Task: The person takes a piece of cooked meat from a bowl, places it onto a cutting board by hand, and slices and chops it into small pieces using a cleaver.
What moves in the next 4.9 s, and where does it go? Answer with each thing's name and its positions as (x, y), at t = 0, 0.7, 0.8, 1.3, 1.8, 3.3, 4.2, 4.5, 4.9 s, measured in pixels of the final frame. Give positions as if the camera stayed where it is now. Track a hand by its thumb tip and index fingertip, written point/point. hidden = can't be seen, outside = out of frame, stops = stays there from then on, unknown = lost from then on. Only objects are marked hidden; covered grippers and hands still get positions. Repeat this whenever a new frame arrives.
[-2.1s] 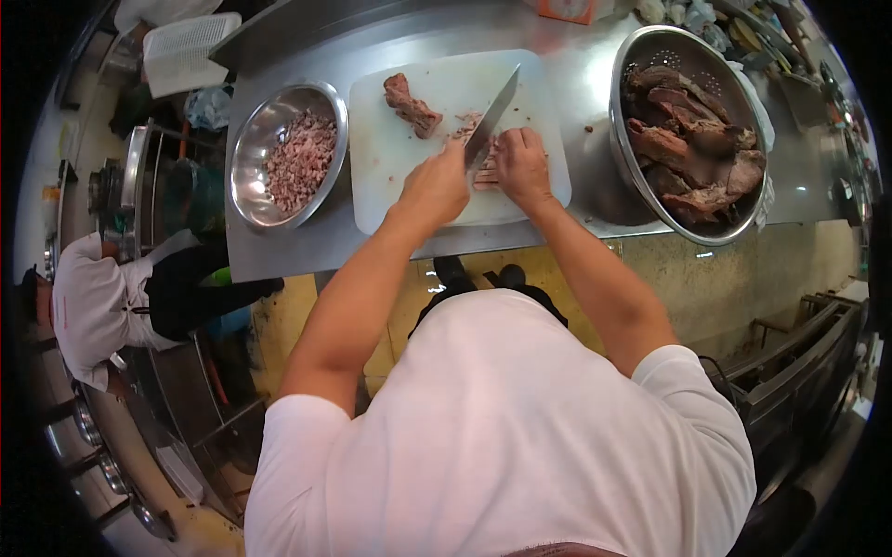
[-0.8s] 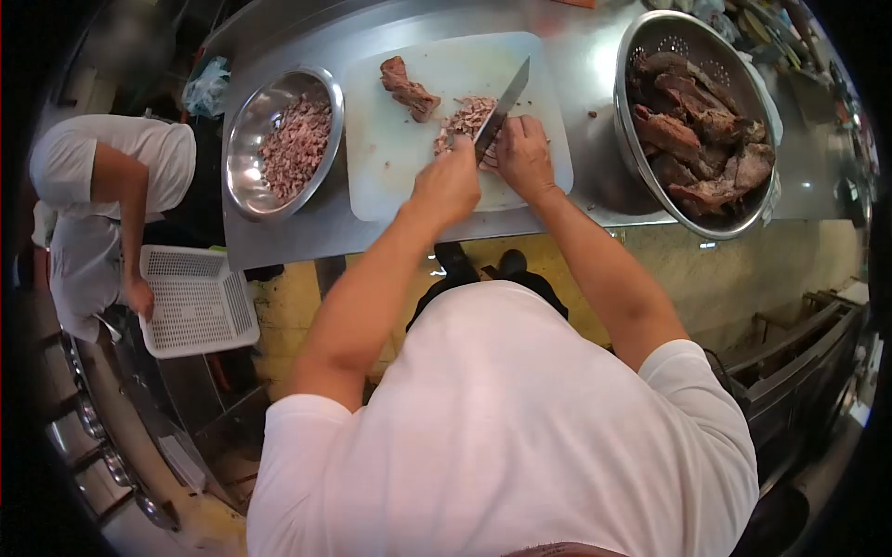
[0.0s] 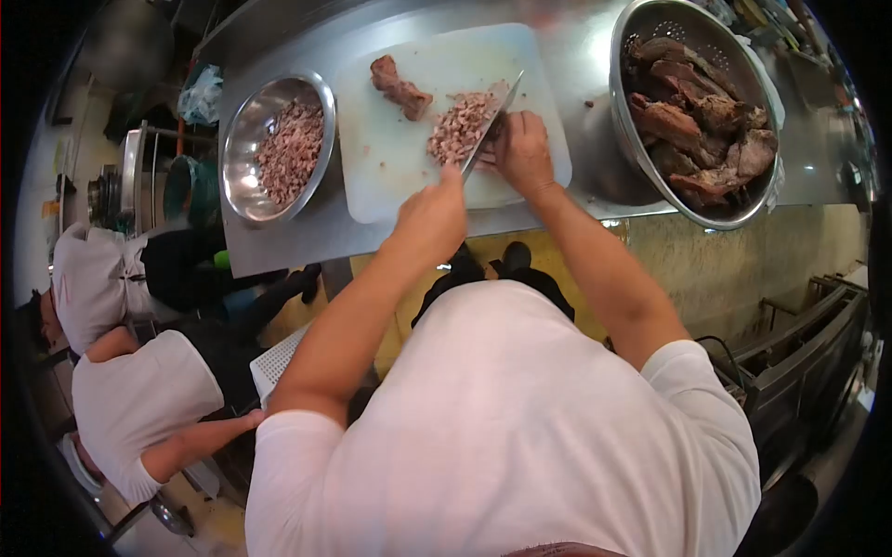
steel cleaver with wooden handle: (489, 128) (505, 107) (502, 107) (444, 102) (462, 144) (508, 116) (427, 91) (441, 118) (491, 132)
bunch of sliced meat strips: (489, 153) (494, 152) (493, 152) (502, 158) (494, 149) (507, 150) (513, 149) (513, 149) (504, 150)
left hand: (447, 199)/(446, 184) (464, 168)/(463, 152) (455, 167)/(456, 149) (429, 153)/(417, 150) (440, 195)/(428, 191) (463, 174)/(461, 161) (421, 142)/(412, 150) (423, 174)/(412, 176) (452, 195)/(445, 187)
right hand: (502, 132)/(506, 122) (506, 138)/(509, 126) (508, 136)/(510, 127) (515, 113)/(522, 93) (500, 169)/(502, 122) (505, 168)/(508, 150) (477, 73)/(462, 59) (515, 118)/(507, 100) (509, 167)/(506, 134)

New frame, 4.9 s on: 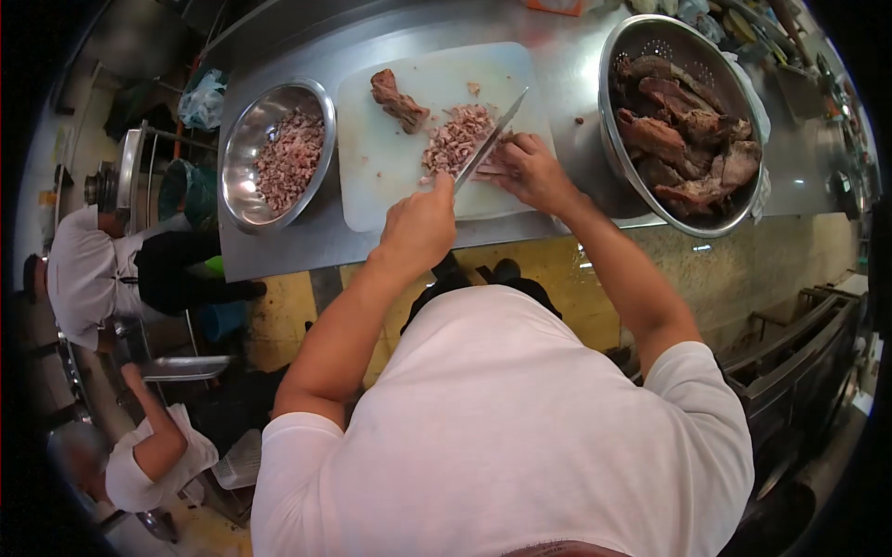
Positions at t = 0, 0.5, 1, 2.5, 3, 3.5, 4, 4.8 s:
steel cleaver with wooden handle: (485, 145) (502, 132) (496, 142) (428, 113) (465, 143) (509, 141) (516, 129) (462, 118)
bunch of sliced meat strips: (496, 163) (499, 160) (498, 162) (509, 160) (502, 164) (507, 164) (513, 167) (520, 169)
left hand: (446, 204)/(439, 197) (455, 187)/(455, 172) (448, 206)/(446, 193) (418, 167)/(408, 175) (440, 194)/(430, 192) (470, 202)/(468, 190) (476, 187)/(473, 173) (443, 172)/(427, 173)
right hand: (500, 180)/(499, 147) (500, 177)/(498, 157) (500, 175)/(502, 159) (492, 93)/(478, 82) (505, 167)/(507, 142) (506, 177)/(506, 160) (512, 177)/(510, 161) (510, 96)/(505, 77)

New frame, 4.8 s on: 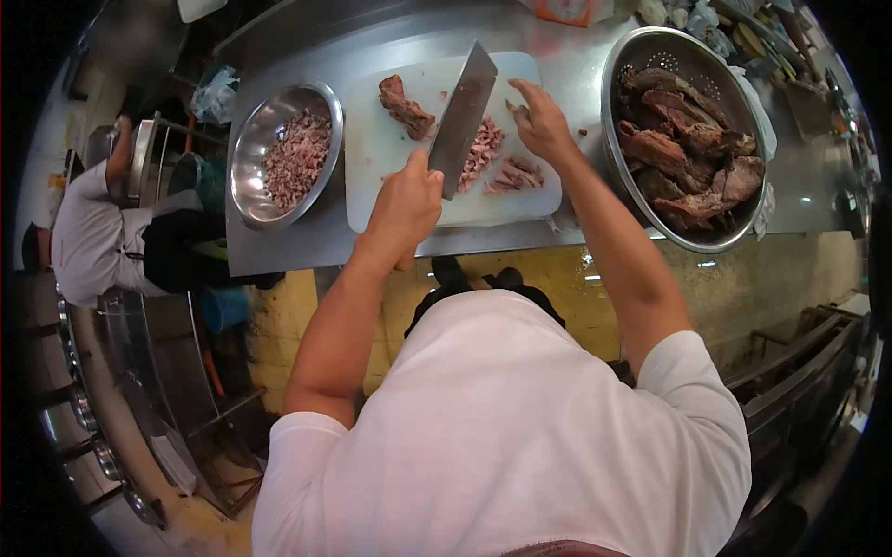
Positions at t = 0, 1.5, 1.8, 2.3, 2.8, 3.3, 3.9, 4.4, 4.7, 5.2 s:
steel cleaver with wooden handle: (460, 123) (516, 151) (522, 145) (525, 145) (522, 148) (498, 151) (505, 148) (514, 133) (512, 132) (517, 139)
left hand: (439, 174)/(424, 175) (470, 212)/(469, 196) (478, 197)/(475, 187) (484, 197)/(483, 181) (489, 194)/(480, 185) (470, 191)/(458, 184) (466, 207)/(457, 199) (470, 182)/(471, 166) (480, 169)/(472, 163) (475, 197)/(472, 182)
right hand: (512, 107)/(507, 88) (519, 186)/(517, 174) (520, 183)/(516, 172) (521, 182)/(518, 174) (528, 181)/(526, 176) (509, 182)/(505, 171) (508, 174)/(506, 167) (507, 179)/(505, 172) (520, 175)/(519, 164) (512, 173)/(509, 168)

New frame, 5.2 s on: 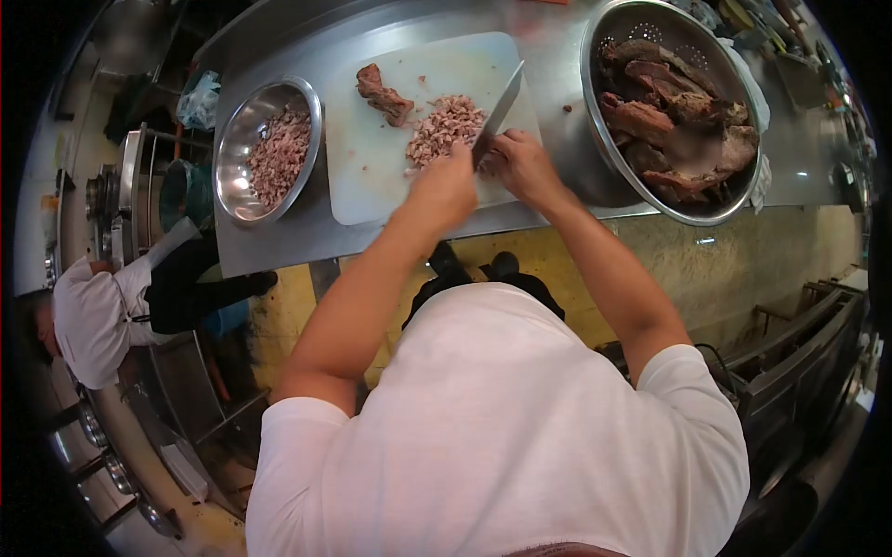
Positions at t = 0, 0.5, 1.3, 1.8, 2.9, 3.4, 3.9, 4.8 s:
steel cleaver with wooden handle: (495, 118) (494, 112) (502, 109) (504, 120) (516, 116) (522, 118) (517, 123) (425, 126)
bunch of sliced meat strips: (491, 160) (491, 158) (495, 156) (495, 156) (507, 153) (513, 153) (515, 156) hidden
left hand: (455, 181)/(452, 165) (467, 151)/(457, 147) (467, 156)/(462, 145) (472, 165)/(460, 159) (484, 156)/(472, 151) (493, 167)/(480, 161) (499, 164)/(486, 158) (389, 177)/(386, 169)
right hand: (493, 154)/(490, 148) (497, 155)/(497, 147) (501, 151)/(498, 144) (502, 153)/(500, 145) (511, 154)/(509, 151) (514, 159)/(514, 153) (521, 158)/(518, 158) (431, 174)/(468, 96)

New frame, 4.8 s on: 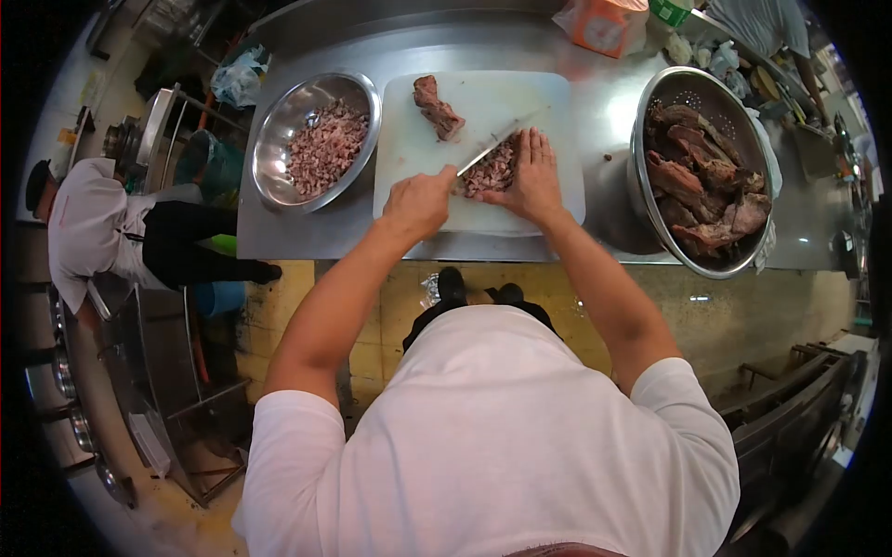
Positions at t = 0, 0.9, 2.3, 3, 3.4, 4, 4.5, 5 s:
steel cleaver with wooden handle: (488, 149) (485, 173) (464, 156) (251, 164) (307, 154) (410, 166) (446, 143) (440, 153)
pile of diced meat: (491, 168) (502, 144) hidden hidden hidden hidden hidden hidden
long chunk of cooked meat: (438, 109) (438, 109) (438, 109) (438, 109) (458, 152) (466, 158) (469, 152) (471, 152)
left hand: (445, 190)/(443, 182) (484, 201)/(482, 203) (443, 191)/(439, 196) (269, 205)/(271, 207) (309, 203)/(313, 207) (382, 209)/(373, 205) (406, 179)/(396, 178) (409, 182)/(400, 177)
right hand: (479, 196)/(528, 129) (489, 152)/(507, 131) (515, 178)/(554, 150) (340, 112)/(334, 94) (477, 148)/(466, 138) (488, 151)/(484, 133) (488, 149)/(485, 132) (493, 144)/(490, 129)

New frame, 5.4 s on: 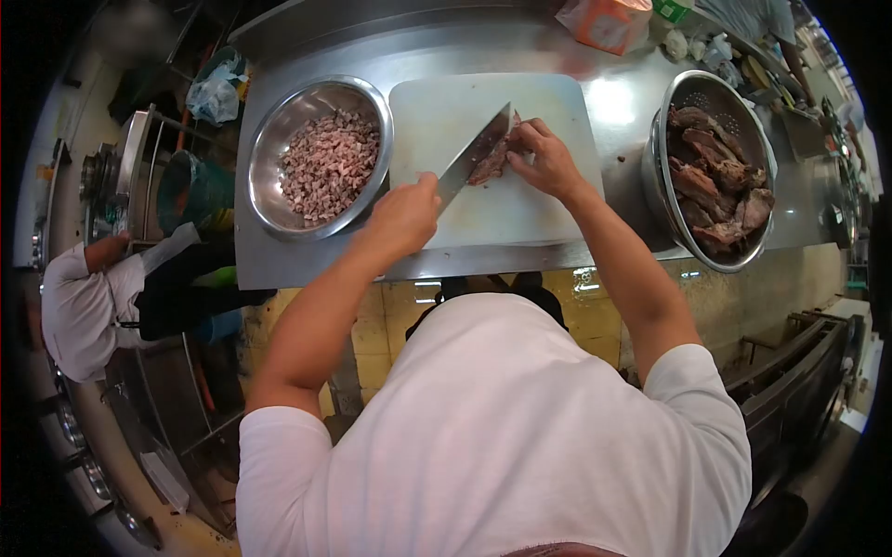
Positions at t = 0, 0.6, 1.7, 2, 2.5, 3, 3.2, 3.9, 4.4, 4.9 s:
steel cleaver with wooden handle: (470, 159) (491, 143) (477, 159) (480, 155) (504, 137) (490, 152) (459, 186) (486, 185) (491, 200) (484, 197)
long chunk of cooked meat: (495, 157) (497, 157) (500, 157) (500, 159) (505, 153) (500, 152) (506, 145) (545, 183) (546, 182) (538, 183)
left hand: (439, 198)/(426, 193) (457, 183)/(442, 180) (440, 200)/(422, 199) (445, 193)/(429, 192) (476, 172)/(460, 167) (465, 191)/(452, 187) (428, 223)/(415, 224) (459, 225)/(448, 233) stops
right hand: (512, 155)/(513, 138) (514, 157)/(516, 141) (517, 153)/(516, 138) (516, 154)/(516, 141) (515, 150)/(518, 140) (514, 152)/(516, 140) (529, 150)/(529, 136) (564, 173)/(565, 158) (558, 186)/(558, 174) (557, 180)/(554, 168)

